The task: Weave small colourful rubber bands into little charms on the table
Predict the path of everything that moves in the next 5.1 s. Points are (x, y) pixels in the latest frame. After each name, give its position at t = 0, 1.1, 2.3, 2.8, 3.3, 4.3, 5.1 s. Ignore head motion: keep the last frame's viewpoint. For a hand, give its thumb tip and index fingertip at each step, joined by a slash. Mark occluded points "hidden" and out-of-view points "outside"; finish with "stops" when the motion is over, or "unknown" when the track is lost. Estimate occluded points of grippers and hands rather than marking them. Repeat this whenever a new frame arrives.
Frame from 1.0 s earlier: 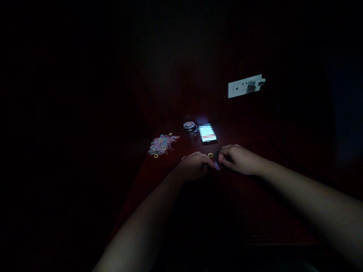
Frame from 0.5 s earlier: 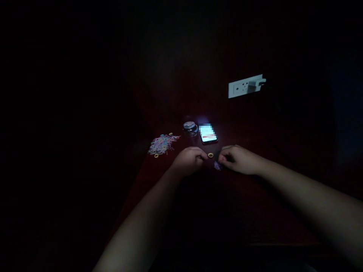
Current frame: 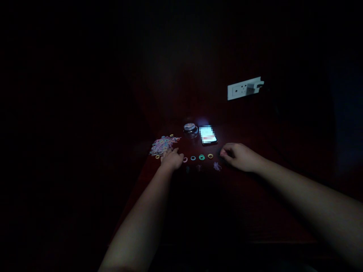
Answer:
left hand: (181, 153)/(178, 149) (176, 153)/(178, 152) (212, 162)/(209, 159) stops
right hand: (222, 156)/(222, 158) (222, 155)/(222, 158) (214, 162)/(213, 161) (216, 157)/(217, 159) stops

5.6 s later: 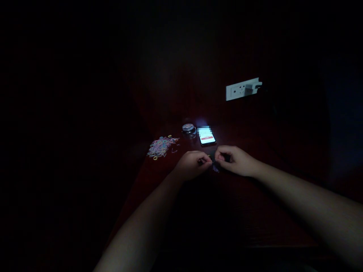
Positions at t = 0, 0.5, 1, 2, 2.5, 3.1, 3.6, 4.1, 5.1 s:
small purple rubber band: hidden hidden hidden hidden hidden hidden (180, 147) (210, 155) (212, 157)
left hand: (210, 163)/(211, 163) (210, 164)/(212, 161) (209, 159)/(210, 162) (171, 151)/(171, 146) (167, 152)/(169, 145) (171, 152)/(169, 151) (178, 147)/(176, 147) (207, 154)/(204, 154) (208, 156)/(208, 154)
right hand: (218, 161)/(219, 163) (219, 161)/(219, 162) (222, 166)/(222, 167) (220, 161)/(220, 162) (220, 160)/(216, 160) (220, 160)/(216, 160) (219, 159)/(217, 159) (213, 156)/(212, 157) (214, 156)/(213, 159)

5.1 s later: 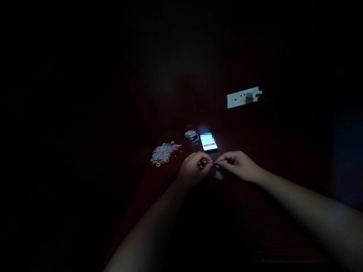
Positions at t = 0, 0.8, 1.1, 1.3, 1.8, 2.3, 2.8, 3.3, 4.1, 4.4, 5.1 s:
small purple rubber band: hidden hidden hidden hidden hidden hidden hidden hidden hidden (181, 153) (206, 163)
left hand: (211, 164)/(210, 161) (212, 167)/(211, 165) (211, 166)/(211, 165) (210, 166)/(210, 164) (210, 167)/(210, 164) (208, 171)/(214, 167) (210, 173)/(213, 168) (210, 171)/(213, 168) (174, 162)/(177, 158) (180, 158)/(180, 154) (204, 163)/(205, 160)
right hand: (217, 164)/(215, 166) (216, 168)/(217, 170) (217, 166)/(220, 168) (216, 165)/(220, 168) (218, 168)/(220, 169) (225, 173)/(227, 174) (224, 171)/(227, 173) (222, 175)/(226, 176) (223, 169)/(226, 172) (223, 166)/(226, 170) (220, 174)/(211, 180)

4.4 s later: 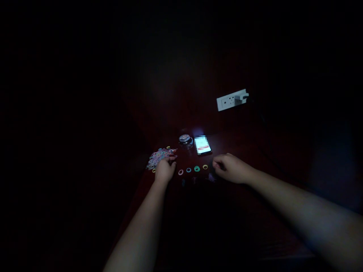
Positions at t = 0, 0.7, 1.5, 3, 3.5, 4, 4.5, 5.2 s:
small purple rubber band: (176, 157) (200, 166) (206, 169) (207, 168) (211, 173) hidden hidden hidden
left hand: (175, 163)/(176, 159) (198, 166)/(199, 164) (203, 171)/(204, 167) (202, 169)/(204, 166) (203, 172)/(206, 169) (203, 173)/(205, 171) (180, 159)/(184, 158) (176, 160)/(178, 156)
right hand: (216, 168)/(219, 171) (214, 176)/(206, 182) (210, 171)/(210, 170) (212, 167)/(212, 170) (214, 170)/(213, 173) (214, 172)/(212, 176) (215, 167)/(210, 169) (217, 160)/(213, 162)

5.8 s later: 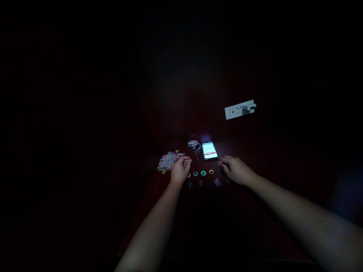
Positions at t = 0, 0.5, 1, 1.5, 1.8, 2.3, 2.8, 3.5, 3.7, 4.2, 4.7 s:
small purple rubber band: (192, 161) (214, 164) (215, 167) (215, 167) (216, 168) (215, 168) (217, 171) (216, 178) (216, 180) hidden hidden
left hand: (191, 162)/(191, 159) (214, 169)/(211, 165) (214, 170)/(213, 166) (212, 168)/(212, 165) (213, 169)/(213, 166) (214, 171)/(214, 167) (216, 175)/(216, 170) (211, 170)/(211, 167) (211, 170)/(212, 167) (210, 169)/(210, 166) (203, 166)/(203, 164)
right hand: (222, 165)/(219, 167) (217, 166)/(215, 166) (218, 166)/(217, 167) (218, 168)/(218, 170) (219, 168)/(220, 170) (217, 169)/(217, 169) (218, 170)/(219, 172) (218, 177)/(215, 178) (217, 177)/(214, 178) (220, 171)/(216, 173) (221, 166)/(217, 168)

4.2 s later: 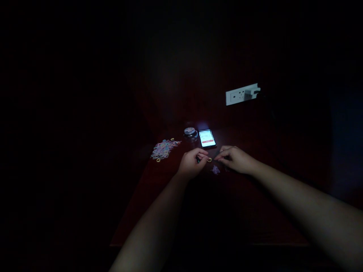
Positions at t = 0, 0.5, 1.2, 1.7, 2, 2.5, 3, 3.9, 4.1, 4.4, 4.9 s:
small pale rubber band: hidden hidden hidden hidden hidden hidden (166, 159) (216, 154) stops
left hand: (208, 158)/(209, 155) (201, 155)/(201, 152) (166, 171)/(162, 165) (169, 165)/(165, 159) (170, 163)/(166, 157) (163, 164)/(163, 161) (167, 160)/(166, 157) (217, 156)/(214, 150) stops
right hand: (218, 159)/(213, 161) (220, 154)/(216, 156) (221, 152)/(218, 153) (222, 152)/(220, 152) (222, 152)/(219, 152) (222, 152)/(219, 151) (221, 151)/(217, 151) (218, 155)/(217, 157) stops

